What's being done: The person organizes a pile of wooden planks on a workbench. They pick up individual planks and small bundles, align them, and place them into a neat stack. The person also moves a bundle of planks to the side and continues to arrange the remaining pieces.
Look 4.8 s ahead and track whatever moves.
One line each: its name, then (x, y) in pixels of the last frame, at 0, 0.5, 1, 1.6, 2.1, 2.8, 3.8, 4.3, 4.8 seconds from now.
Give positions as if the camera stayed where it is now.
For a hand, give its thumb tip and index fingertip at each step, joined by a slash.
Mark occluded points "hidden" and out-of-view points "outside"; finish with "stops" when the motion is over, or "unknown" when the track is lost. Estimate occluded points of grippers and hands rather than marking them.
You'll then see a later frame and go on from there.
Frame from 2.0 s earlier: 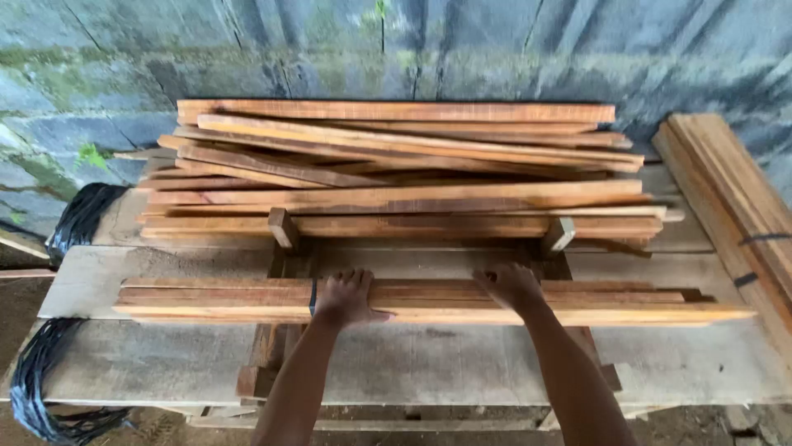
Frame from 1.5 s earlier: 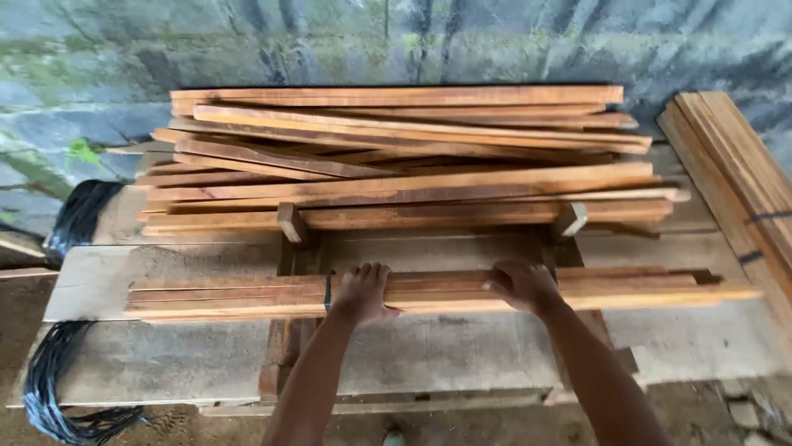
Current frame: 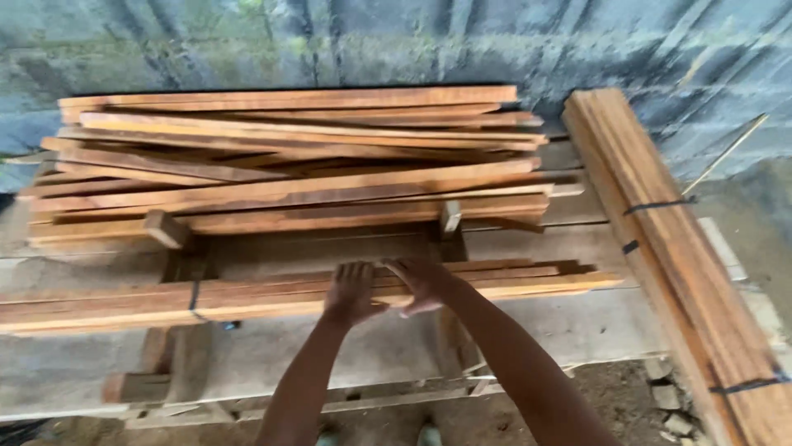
left hand: (385, 311)/(372, 270) (376, 308)/(365, 267) (432, 308)/(411, 266) (431, 306)/(415, 264) (426, 304)/(413, 264) (349, 306)/(333, 263) (235, 324)/(219, 282) (240, 323)/(219, 281) (239, 328)/(226, 290)
right hand: (401, 319)/(382, 261) (488, 302)/(492, 261) (498, 292)/(496, 269) (494, 294)/(498, 260) (492, 299)/(496, 267) (471, 309)/(485, 256) (329, 319)/(342, 277) (324, 319)/(338, 277) (313, 327)/(335, 288)

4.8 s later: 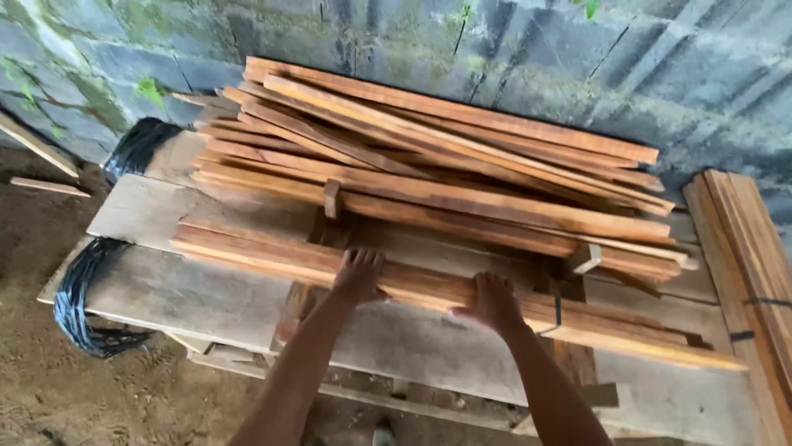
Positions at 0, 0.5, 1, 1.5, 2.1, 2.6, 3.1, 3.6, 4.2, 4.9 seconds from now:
bundle of wooden planks tied with two black straps: (448, 292) (450, 282) (430, 253) (421, 251) (424, 252) (428, 253) (422, 251) (432, 255) (429, 260) (437, 259)
left hand: (383, 298)/(382, 260) (328, 272)/(336, 224) (245, 243)/(241, 200) (244, 243)/(236, 204) (195, 168)/(217, 176) (188, 205)/(215, 201) (178, 202)/(211, 199) (190, 204)/(209, 198) (255, 206)/(248, 210) (244, 204)/(239, 217)
right hand: (454, 315)/(477, 285) (353, 286)/(375, 251) (312, 254)/(337, 225) (311, 256)/(332, 222) (313, 255)/(342, 228) (261, 249)/(285, 219) (259, 248)/(285, 219) (255, 246)/(283, 219) (258, 244)/(279, 220) (379, 276)/(400, 245)

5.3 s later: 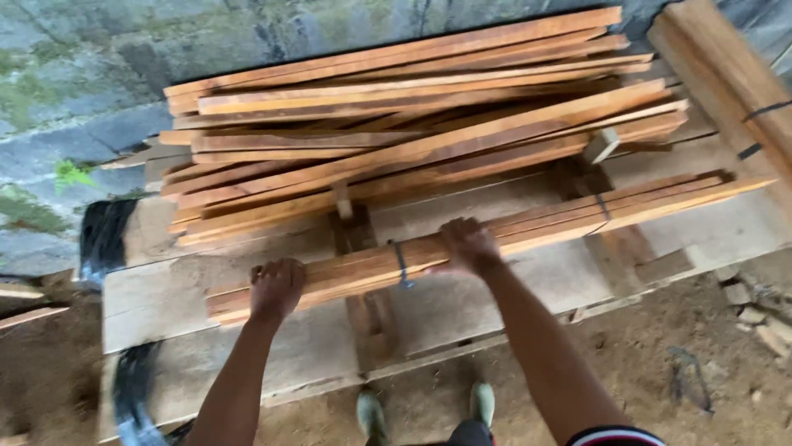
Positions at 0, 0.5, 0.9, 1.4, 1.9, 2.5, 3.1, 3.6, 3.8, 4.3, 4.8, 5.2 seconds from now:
bundle of wooden planks tied with two black straps: (501, 239) (502, 239) (500, 236) (503, 239) (505, 252) (505, 232) (485, 226) (489, 224) (492, 223) (497, 222) (496, 222) (489, 223)
left hand: (301, 267)/(295, 276) (429, 270)/(418, 230) (426, 273)/(413, 232) (427, 277)/(407, 236) (430, 289)/(412, 252) (429, 253)/(418, 218) (440, 207)/(416, 203) (441, 201)/(420, 223) (435, 205)/(420, 224) (438, 208)/(427, 224) (440, 207)/(426, 223) (433, 210)/(424, 219)
right hand: (434, 273)/(444, 230) (475, 273)/(458, 219) (567, 243)/(569, 200) (567, 243)/(575, 202) (577, 258)/(580, 218) (572, 216)/(568, 180) (522, 193)/(527, 185) (525, 184)/(540, 199) (531, 186)/(541, 200) (539, 193)/(543, 199) (539, 192)/(542, 196) (536, 198)/(539, 181)

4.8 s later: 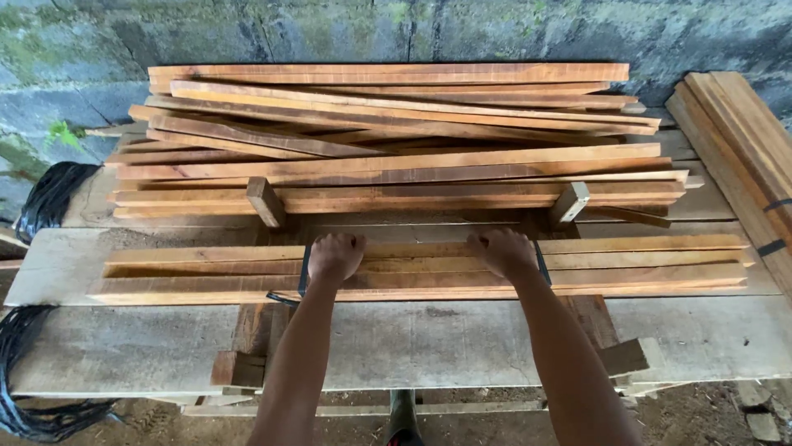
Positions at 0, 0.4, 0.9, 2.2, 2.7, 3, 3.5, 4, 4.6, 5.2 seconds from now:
bundle of wooden planks tied with two black straps: (423, 269) (418, 270) (426, 277) (429, 281) (432, 275) (432, 270) (428, 259) (415, 234) stops
left hand: (362, 242)/(350, 257) (354, 243)/(348, 253) (351, 251)/(344, 254) (368, 331)/(358, 255) (356, 302)/(361, 246) (352, 266)/(362, 247) (343, 286)/(357, 237) (332, 269)/(352, 232) (348, 247)/(366, 213) (396, 257)/(405, 209)
right hand: (472, 243)/(482, 249) (476, 250)/(484, 233) (478, 254)/(497, 245) (485, 323)/(491, 247) (491, 321)/(492, 246) (506, 295)/(494, 243) (501, 278)/(485, 225) (502, 268)/(474, 205) (468, 257)/(465, 208) (432, 255)/(421, 205)

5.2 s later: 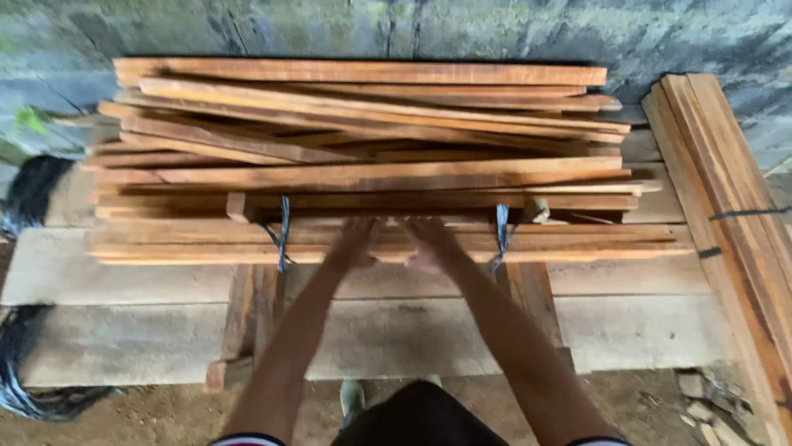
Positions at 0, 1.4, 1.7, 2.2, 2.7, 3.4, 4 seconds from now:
bundle of wooden planks tied with two black straps: (394, 242) (414, 313) (407, 292) (402, 273) (400, 261) (392, 258) (380, 246)
left hand: (375, 262)/(383, 219) (366, 333)/(340, 296) (359, 292)/(343, 256) (338, 263)/(335, 248) (341, 251)/(335, 238) (347, 274)/(351, 292) (302, 238)/(311, 264)
right hand: (406, 265)/(397, 219) (464, 332)/(484, 298) (460, 290)/(468, 261) (463, 262)/(467, 242) (463, 253)/(466, 233) (425, 225)/(439, 233) (401, 215)/(419, 225)

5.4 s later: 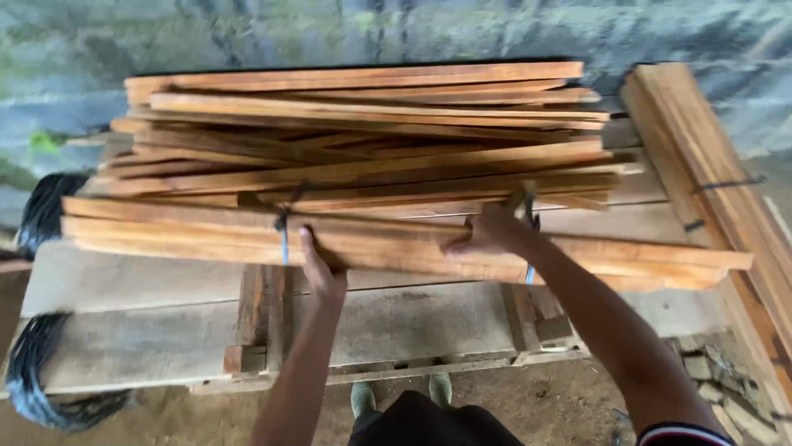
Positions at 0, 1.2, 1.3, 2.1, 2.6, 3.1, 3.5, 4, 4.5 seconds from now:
bundle of wooden planks tied with two black straps: (402, 245) (714, 270) (735, 274) outside outside outside outside outside outside
left hand: (303, 232)/(311, 233) (645, 202)/(586, 197) (669, 204)/(610, 197) (772, 178)/(713, 183) outside/(730, 192) outside/(744, 196) outside/(757, 209) outside/(743, 196) (759, 210)/(723, 187)
right hand: (446, 263)/(476, 244) (741, 335)/outside (768, 350)/outside outside outside outside outside outside outside

